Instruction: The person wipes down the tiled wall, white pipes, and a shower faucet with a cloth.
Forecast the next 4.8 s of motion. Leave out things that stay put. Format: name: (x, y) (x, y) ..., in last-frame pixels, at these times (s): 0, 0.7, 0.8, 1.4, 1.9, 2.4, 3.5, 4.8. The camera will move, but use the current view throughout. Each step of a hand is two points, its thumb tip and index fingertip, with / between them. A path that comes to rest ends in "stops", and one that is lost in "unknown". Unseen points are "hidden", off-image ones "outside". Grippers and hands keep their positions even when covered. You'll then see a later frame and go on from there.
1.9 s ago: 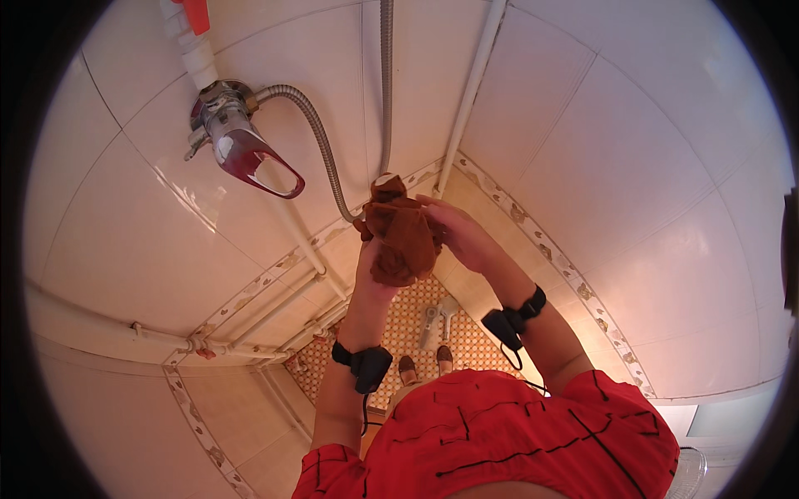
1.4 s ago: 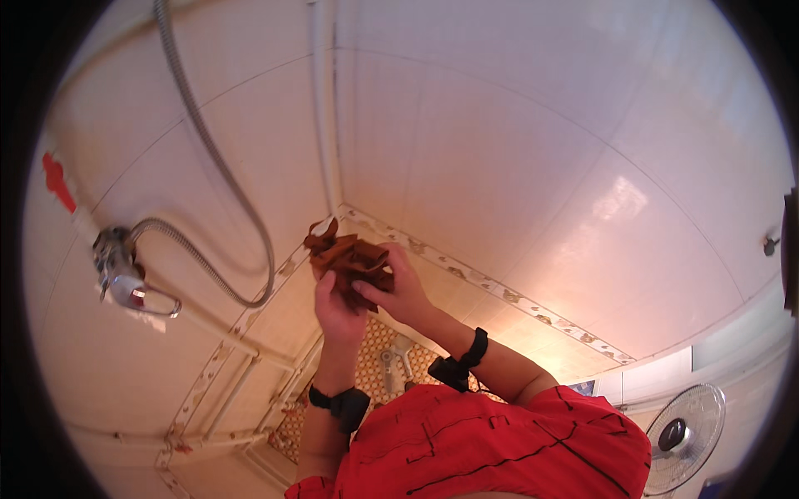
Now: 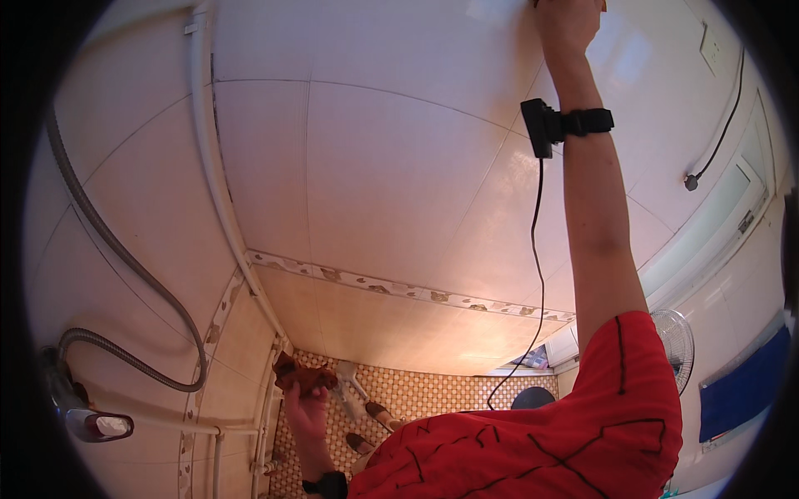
brown cloth: (569, 4) (358, 87) (325, 110) (237, 193) (228, 1) (201, 65) (185, 140) (226, 190)
brown cloth: (303, 375) (288, 396) (286, 396) (264, 432) (249, 435) (241, 442) (233, 420) (238, 439)
left hand: (291, 384)/(294, 373) (280, 406)/(277, 392) (281, 404)/(276, 391) (258, 440)/(253, 425) (243, 444)/(235, 429) (238, 452)/(231, 437) (229, 429)/(218, 413) (236, 449)/(225, 435)
right hand: outside outside outside (247, 203)/(237, 186) (211, 24)/(212, 10) (188, 92)/(185, 66) (199, 138)/(189, 114) (238, 202)/(226, 193)

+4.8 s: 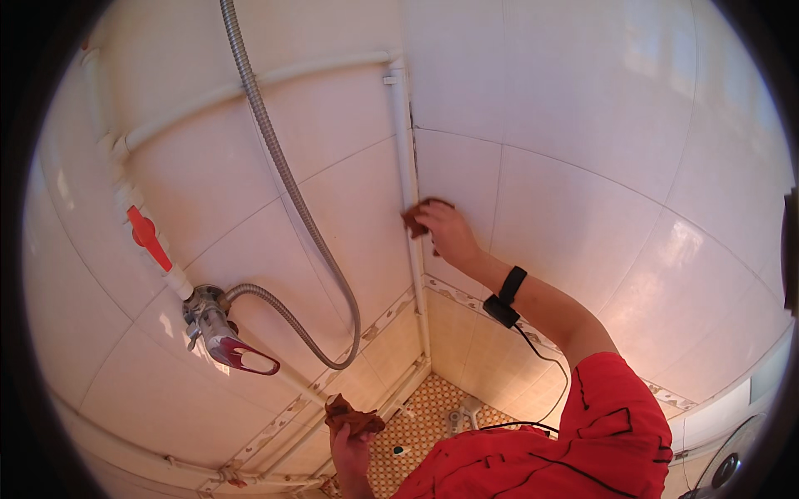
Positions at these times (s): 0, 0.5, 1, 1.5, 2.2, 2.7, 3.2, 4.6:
brown cloth: (422, 218) (360, 104) (360, 115) (351, 164) (405, 9) (443, 206) (392, 214) (293, 110)
brown cloth: (352, 418) (348, 424) (343, 418) (346, 405) (361, 397) (368, 396) (348, 416) (328, 434)
left hand: (345, 424)/(341, 410) (342, 429)/(337, 413) (337, 427)/(332, 409) (339, 413)/(333, 397) (357, 402)/(353, 388) (364, 403)/(354, 382) (343, 424)/(336, 406) (325, 441)/(321, 426)
right hand: (432, 231)/(422, 221) (364, 93)/(376, 82) (361, 105)/(375, 94) (358, 150)/(363, 134) (413, 20)/(411, 17) (455, 219)/(454, 213) (418, 211)/(403, 205) (297, 122)/(287, 107)

